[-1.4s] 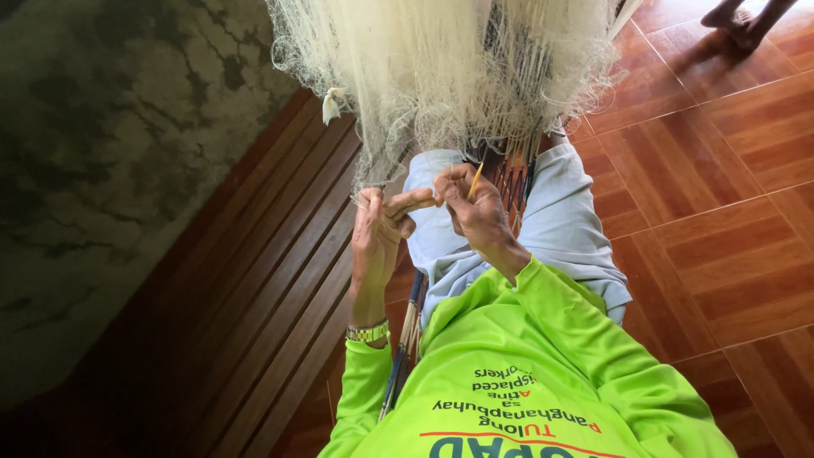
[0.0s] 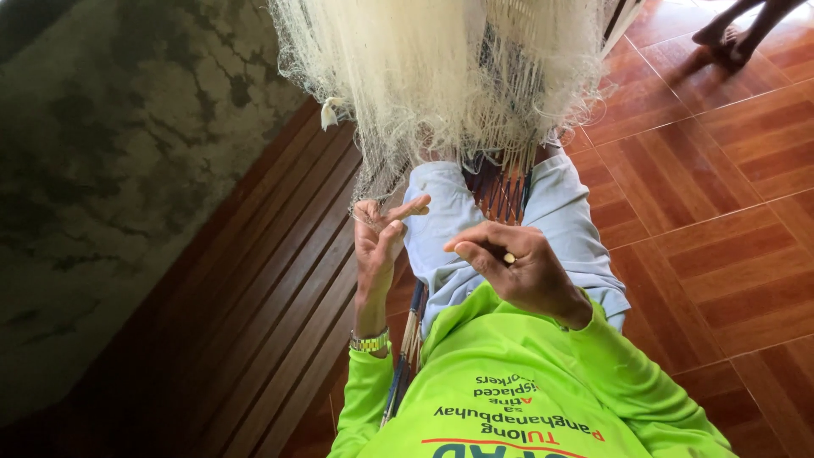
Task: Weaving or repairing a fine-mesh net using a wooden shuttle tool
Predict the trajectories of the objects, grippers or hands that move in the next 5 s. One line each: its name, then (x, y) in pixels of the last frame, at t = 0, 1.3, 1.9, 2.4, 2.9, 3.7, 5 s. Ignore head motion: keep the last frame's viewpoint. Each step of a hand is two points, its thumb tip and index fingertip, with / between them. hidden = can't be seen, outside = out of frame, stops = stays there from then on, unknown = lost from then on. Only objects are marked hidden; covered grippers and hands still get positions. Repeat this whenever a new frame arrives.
wooden netting shuttle with orange tip: (506, 258) (445, 269) (414, 316) (357, 380) (420, 326) (416, 214) (426, 203)
white fine-mesh fishing net: (432, 76) (423, 88) stops
left hand: (399, 221)/(377, 216) (379, 217)/(377, 223) (398, 223)/(375, 224) (419, 227)/(378, 221) (379, 213)/(372, 220) stops
right hand: (458, 252)/(446, 249) (445, 272)/(412, 245) (425, 306)/(405, 302) (371, 389)/(349, 397) (431, 338)/(400, 339) (440, 209)/(422, 207) (436, 198)/(434, 202)

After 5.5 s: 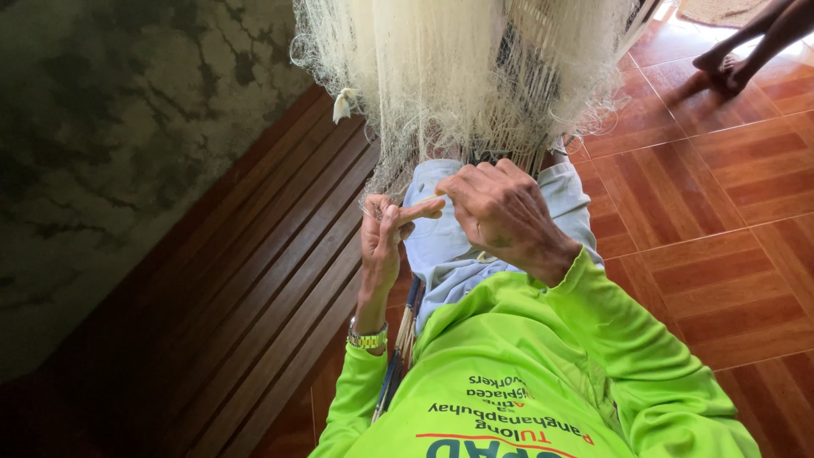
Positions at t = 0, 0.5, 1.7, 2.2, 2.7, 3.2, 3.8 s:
wooden netting shuttle with orange tip: (441, 195) (423, 211) (447, 233) (489, 236) (453, 203) (433, 216) (445, 214)
left hand: (385, 204)/(392, 209) (389, 210)/(388, 213) (387, 209)/(398, 218) (378, 210)/(391, 230) (387, 216)/(388, 233) (386, 213)/(389, 230) (374, 210)/(378, 228)
right hand: (453, 190)/(449, 193) (446, 203)/(442, 211) (437, 234)/(430, 234) (488, 227)/(480, 211) (456, 207)/(440, 192) (443, 219)/(430, 211) (449, 228)/(433, 215)

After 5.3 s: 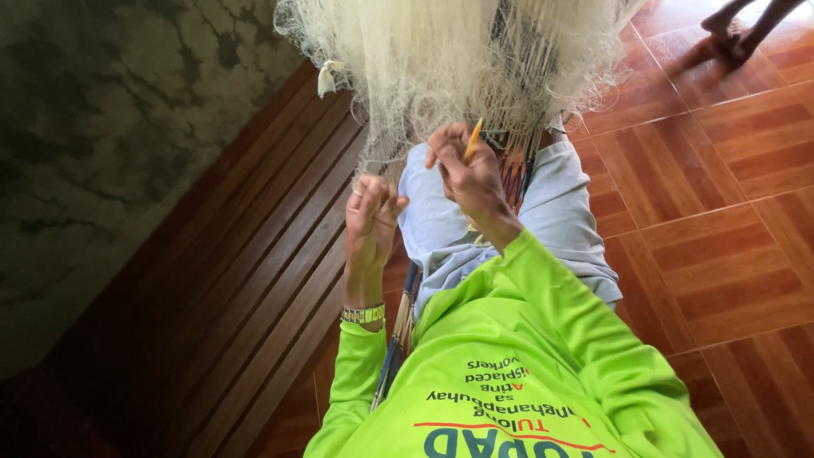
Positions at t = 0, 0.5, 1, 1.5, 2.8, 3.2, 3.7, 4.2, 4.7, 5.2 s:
wooden netting shuttle with orange tip: (469, 150) (476, 159) (477, 164) (471, 171) (482, 179) (455, 197) (431, 179) (452, 221) (450, 246) (436, 252)
white fine-mesh fishing net: (441, 65) (443, 71) (446, 68) (444, 74) (446, 73) (444, 75) (444, 76) (443, 75) (446, 81) (448, 74)
left hand: (375, 186)/(378, 185) (365, 172)/(378, 182) (377, 178)/(377, 186) (372, 181)/(375, 189) (365, 185)/(371, 194) (361, 185)/(368, 194) (363, 187)/(371, 198) (365, 187)/(377, 197) (365, 190)/(376, 199) (374, 192)/(382, 206)
right hand: (435, 138)/(434, 143) (452, 137)/(450, 142) (451, 146)/(448, 151) (444, 154)/(441, 159) (461, 165)/(448, 175) (429, 213)/(431, 186) (440, 177)/(432, 179) (451, 198)/(437, 180) (437, 224)/(432, 206) (424, 224)/(417, 219)

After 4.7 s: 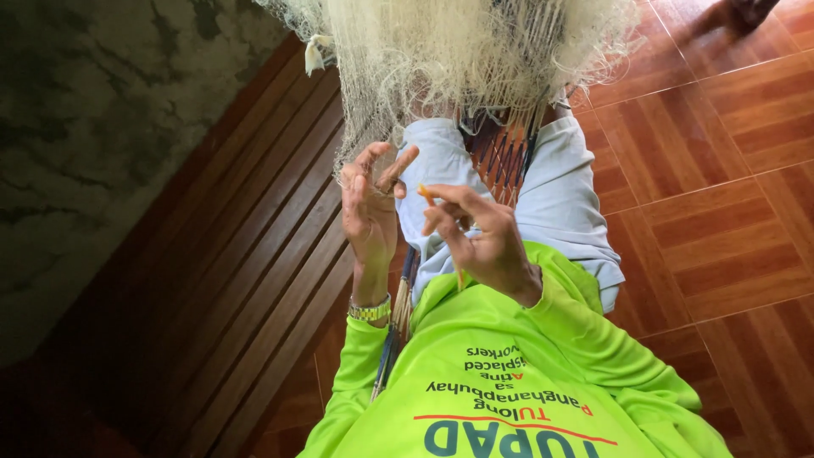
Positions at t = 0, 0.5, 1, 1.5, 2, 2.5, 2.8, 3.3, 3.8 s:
wooden netting shuttle with orange tip: (443, 234) (429, 240) (428, 230) (424, 195) (444, 201) (459, 212) (483, 213) (541, 196) (466, 210)
white fine-mesh fishing net: (438, 57) (439, 49) (436, 50) (434, 52) (438, 52) (438, 49) (436, 50) (435, 38) (434, 33)
right hand: (428, 211)/(424, 192) (415, 211)/(408, 205) (413, 200)/(407, 192) (415, 198)/(412, 185) (435, 205)/(441, 169) (444, 205)/(425, 193) (497, 222)/(474, 204) (581, 200)/(567, 182) (439, 213)/(429, 200)

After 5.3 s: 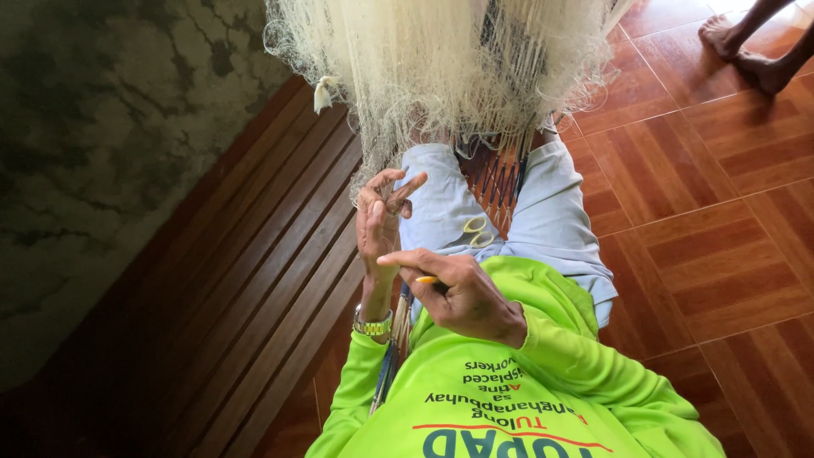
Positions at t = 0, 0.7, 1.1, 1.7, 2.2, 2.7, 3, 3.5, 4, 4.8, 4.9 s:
wooden netting shuttle with orange tip: (430, 280) (422, 266) (412, 287) (488, 184) (442, 191) (424, 188) (423, 195) (415, 209) (403, 221) (389, 310) (393, 306)
white fine-mesh fishing net: (432, 71) (434, 69) (431, 69) (430, 58) (429, 53) (430, 59) (429, 61) (430, 64) stops
left hand: (374, 200)/(380, 212) (382, 201)/(390, 211) (380, 205)/(385, 211) (372, 202)/(379, 213) (373, 202)/(380, 212) (376, 206)/(381, 216) (376, 206)/(381, 214) (387, 211)/(390, 219) (392, 209)/(393, 213) (386, 204)/(384, 215) (385, 203)/(383, 214)
right hand: (409, 272)/(383, 261) (401, 261)/(374, 246) (410, 268)/(372, 255) (496, 194)/(482, 187) (465, 194)/(455, 183) (443, 182)/(438, 183) (438, 184)/(429, 188) (420, 210)/(414, 194) (400, 217)/(392, 214) (395, 314)/(378, 311) (397, 308)/(380, 303)

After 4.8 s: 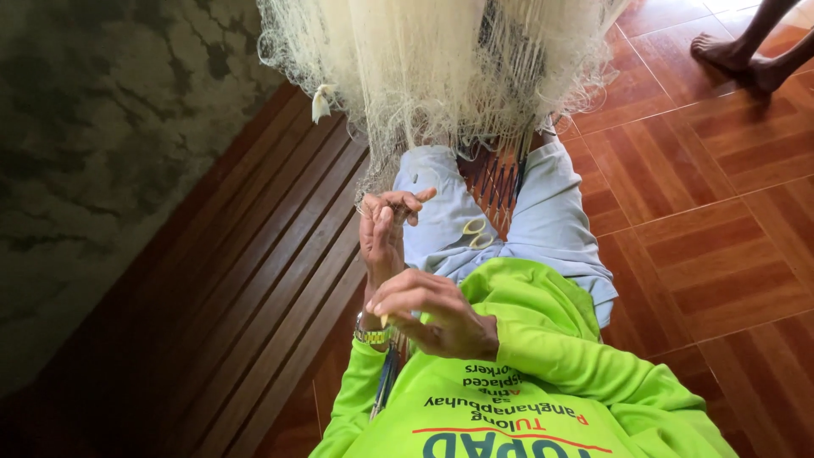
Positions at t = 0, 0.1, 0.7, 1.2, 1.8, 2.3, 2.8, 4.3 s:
wooden netting shuttle with orange tip: (385, 318) (390, 314) (392, 352) (350, 364) (347, 392) (437, 233) (434, 202) (409, 240)
left hand: (382, 209)/(380, 220) (381, 208)/(379, 219) (375, 206)/(372, 215) (380, 203)/(372, 206) (399, 211)/(375, 207) (388, 207)/(374, 220) (405, 211)/(390, 222) (404, 212)/(391, 225)
right hand: (392, 321)/(374, 319) (393, 316)/(376, 311) (380, 330)/(367, 324) (363, 370)/(351, 364) (361, 395)/(351, 393) (440, 250)/(424, 234) (444, 205)/(439, 200) (415, 237)/(406, 230)

